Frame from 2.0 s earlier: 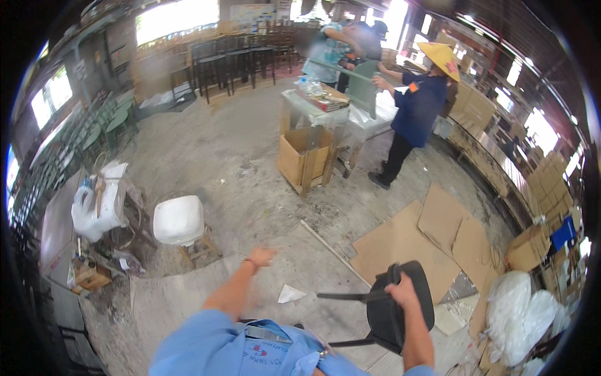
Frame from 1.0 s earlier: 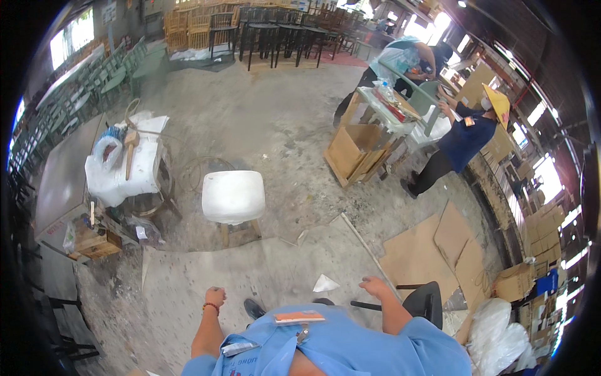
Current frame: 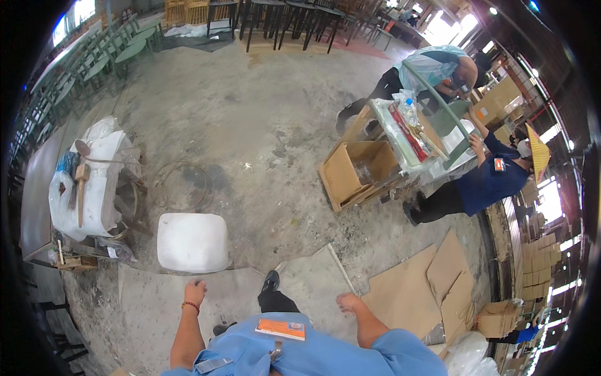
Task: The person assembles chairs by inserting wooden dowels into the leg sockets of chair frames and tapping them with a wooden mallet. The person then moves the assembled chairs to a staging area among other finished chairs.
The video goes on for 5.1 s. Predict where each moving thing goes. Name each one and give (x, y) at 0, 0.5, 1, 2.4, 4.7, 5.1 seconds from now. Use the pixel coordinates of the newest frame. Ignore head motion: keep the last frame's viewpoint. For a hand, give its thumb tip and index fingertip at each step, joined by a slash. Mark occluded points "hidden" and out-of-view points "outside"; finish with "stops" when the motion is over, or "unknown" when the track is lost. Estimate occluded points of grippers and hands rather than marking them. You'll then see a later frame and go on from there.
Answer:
left hand: (203, 284)/(204, 284) (190, 333)/(191, 331) outside/(179, 375) unknown
right hand: (335, 301)/(334, 301) (288, 273)/(287, 272) (187, 287)/(190, 288) (72, 299)/(74, 300) unknown

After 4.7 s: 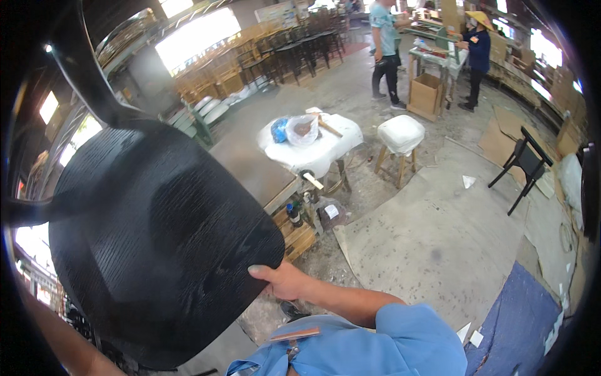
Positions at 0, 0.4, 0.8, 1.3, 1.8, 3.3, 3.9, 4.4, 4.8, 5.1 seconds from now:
black wooden chair: (164, 235) (188, 185) (188, 171) (180, 156) (177, 149) (175, 152) (177, 153) (212, 166) (285, 196) (329, 187)
right hand: (252, 269)/(242, 259) (234, 205)/(233, 190) (210, 164)/(209, 159) (193, 132)/(192, 133) (210, 104)/(216, 112) (204, 115)/(206, 119) (213, 119)/(212, 119) (135, 22)/(145, 11) (426, 100)/(379, 96) (495, 198)/(474, 183)

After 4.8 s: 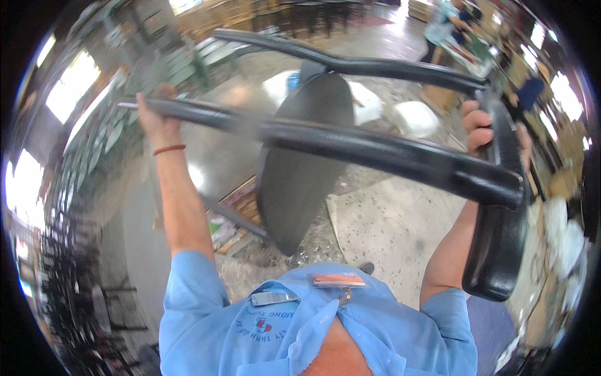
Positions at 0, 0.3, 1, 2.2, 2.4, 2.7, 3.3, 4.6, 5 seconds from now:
black wooden chair: (305, 160) (346, 164) (412, 104) (410, 109) stops
small paintbrush with wooden handle: (324, 144) (324, 144) (324, 144) (324, 144) (324, 144) (324, 144) (322, 143) (427, 87) (473, 112)
left hand: (140, 96)/(157, 88) outside (465, 48)/(464, 51) (426, 121)/(421, 117) (398, 123)/(393, 122) (360, 118)/(355, 119) (333, 134)/(331, 137) (427, 93)/(426, 103) (455, 114)/(453, 102)
right hand: (521, 131)/(473, 99) (507, 218)/(493, 198) (461, 207)/(459, 212) (492, 69)/(491, 69) (474, 59)/(472, 60) (435, 41)/(433, 46) (413, 38)/(416, 48) (429, 86)/(422, 86) (473, 119)/(475, 115)

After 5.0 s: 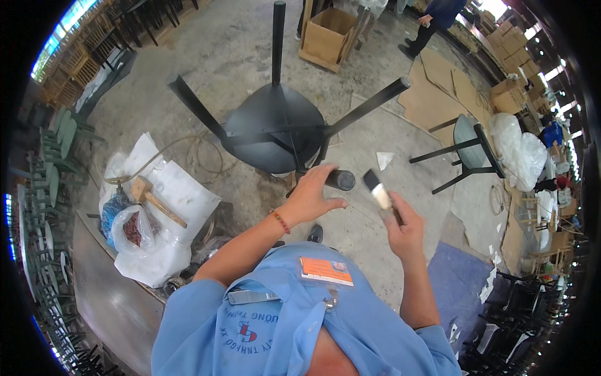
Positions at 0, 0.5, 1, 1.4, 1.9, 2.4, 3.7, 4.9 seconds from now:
black wooden chair: (275, 129) (276, 128) (277, 129) (278, 128) (277, 129) (276, 129) (279, 124) (283, 112)
small paintbrush with wooden handle: (381, 196) (366, 194) (363, 198) (361, 193) (371, 202) (366, 187) (422, 116) (413, 92)
left hand: (342, 195)/(336, 166) (344, 191)/(340, 170) (344, 191)/(340, 170) (342, 191)/(339, 168) (342, 191)/(341, 171) (346, 193)/(345, 171) (330, 197)/(336, 176) (326, 201)/(341, 184)
right hand: (381, 215)/(387, 195) (373, 213)/(376, 194) (368, 214)/(371, 196) (367, 212)/(370, 195) (375, 218)/(378, 201) (376, 207)/(377, 189) (421, 133)/(423, 125) (412, 107)/(415, 104)

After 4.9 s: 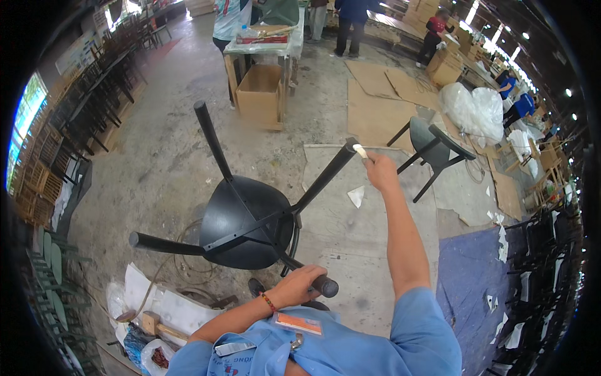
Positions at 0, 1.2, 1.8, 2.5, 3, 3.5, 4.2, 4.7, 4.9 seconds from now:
black wooden chair: (247, 223) (241, 224) (225, 224) (225, 223) (225, 224) (227, 240) stops
small paintbrush with wooden handle: (361, 150) (364, 156) (221, 106) (220, 109) (204, 131) (157, 228) (171, 226) (167, 223) (154, 225)
left hand: (319, 293)/(326, 275) (177, 255)/(158, 250) (176, 240)/(169, 240) (179, 242)/(171, 241) (179, 240)/(170, 240) (176, 234)/(167, 230) (181, 237)/(169, 232) (176, 235)/(166, 230) (175, 234)/(166, 231)
right hand: (365, 164)/(367, 158) (367, 167)/(370, 162) (225, 111)/(228, 106) (225, 114)/(228, 109) (213, 135)/(211, 127) (168, 234)/(158, 222) (185, 233)/(169, 222) (179, 230)/(164, 219) (167, 221)/(152, 215)

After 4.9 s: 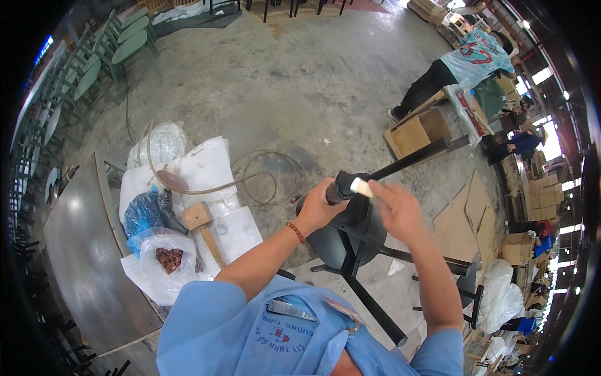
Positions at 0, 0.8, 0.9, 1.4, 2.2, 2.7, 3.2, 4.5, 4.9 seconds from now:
black wooden chair: (345, 230) (338, 224) (337, 224) (333, 222) (334, 219) (337, 219) (338, 226) (348, 235) (360, 240)
small paintbrush with wooden handle: (362, 188) (364, 199) (371, 199) (371, 198) (375, 185) (375, 212) (363, 210) (367, 201) (420, 232)
left hand: (348, 202)/(339, 186) (347, 205)/(340, 186) (346, 206)/(340, 186) (349, 207)/(343, 188) (347, 209)/(342, 189) (345, 207)/(340, 187) (343, 205)/(341, 187) (346, 200)/(339, 182) (350, 237)/(345, 225)
right hand: (381, 205)/(376, 184) (381, 214)/(374, 194) (384, 216)/(377, 196) (391, 210)/(381, 193) (388, 201)/(382, 185) (380, 229)/(381, 209) (382, 228)/(379, 208) (380, 219)/(382, 201) (418, 254)/(422, 236)

